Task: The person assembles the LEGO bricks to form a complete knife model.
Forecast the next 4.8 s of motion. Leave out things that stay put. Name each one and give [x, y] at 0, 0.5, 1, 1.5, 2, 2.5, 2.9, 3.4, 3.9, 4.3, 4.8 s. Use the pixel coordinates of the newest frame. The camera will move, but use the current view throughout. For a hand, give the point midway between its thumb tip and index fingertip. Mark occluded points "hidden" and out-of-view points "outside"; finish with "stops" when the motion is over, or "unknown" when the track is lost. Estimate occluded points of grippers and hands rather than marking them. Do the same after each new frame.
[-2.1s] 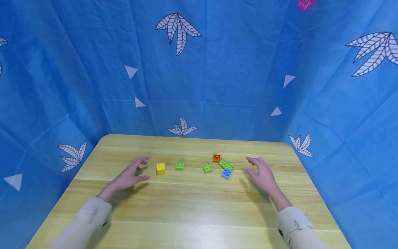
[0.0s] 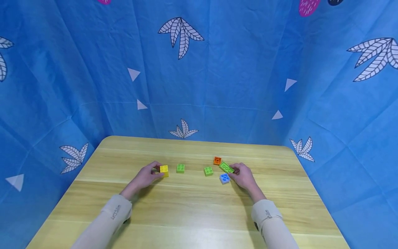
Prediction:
yellow square brick: [164, 171] [172, 172] [185, 181] [197, 196] [200, 203] stops
long green brick: [227, 168] [227, 168] [226, 168] [227, 168] [227, 168] [226, 168] [227, 168] [227, 168] [229, 168] [227, 167] [219, 171]
left hand: [165, 170] [173, 171] [186, 180] [197, 196] [200, 204] [200, 205] [200, 205] [200, 205] [200, 204] [200, 204] [196, 186]

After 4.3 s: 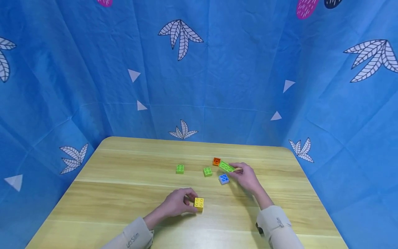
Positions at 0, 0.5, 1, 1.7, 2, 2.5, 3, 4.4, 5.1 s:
long green brick: [226, 167] [218, 171] [203, 180] [200, 182] [200, 183] [200, 184] [198, 186] [199, 200] [199, 200]
left hand: [199, 204] [195, 187] [196, 177] [197, 180] [197, 181] [196, 178] [195, 183] [199, 198] [197, 199]
right hand: [230, 169] [223, 172] [208, 180] [206, 177] [205, 180] [203, 180] [202, 184] [202, 200] [202, 201]

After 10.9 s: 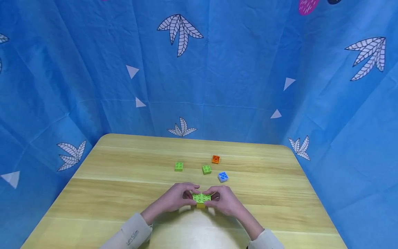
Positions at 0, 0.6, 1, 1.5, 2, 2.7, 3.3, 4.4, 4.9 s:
green square brick: [179, 167] [179, 167] [179, 167] [179, 166] [180, 168] [192, 180] [199, 193] [202, 195] [202, 196]
left hand: [200, 197] [200, 197] [185, 167] [182, 165] [183, 168] [195, 180] [203, 193] [205, 196] [205, 195]

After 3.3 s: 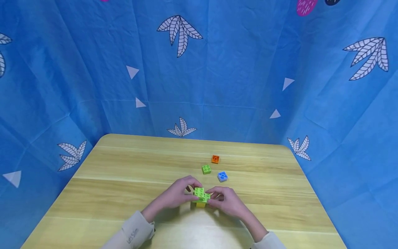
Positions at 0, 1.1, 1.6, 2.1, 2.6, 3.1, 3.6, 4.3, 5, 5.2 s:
right hand: [208, 197] [208, 196] [208, 196] [208, 196] [208, 197] [208, 197] [209, 196] [215, 185] [222, 173] [222, 174]

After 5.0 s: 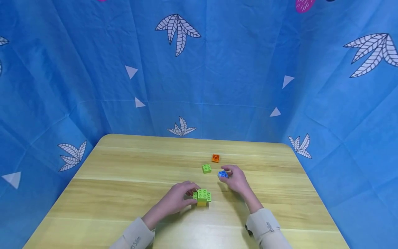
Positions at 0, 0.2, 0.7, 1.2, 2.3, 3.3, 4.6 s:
blue square brick: [223, 175] [223, 175] [222, 173] [217, 171] [213, 178] [207, 189] [203, 191]
right hand: [222, 172] [222, 173] [221, 171] [217, 171] [211, 176] [205, 189] [201, 191]

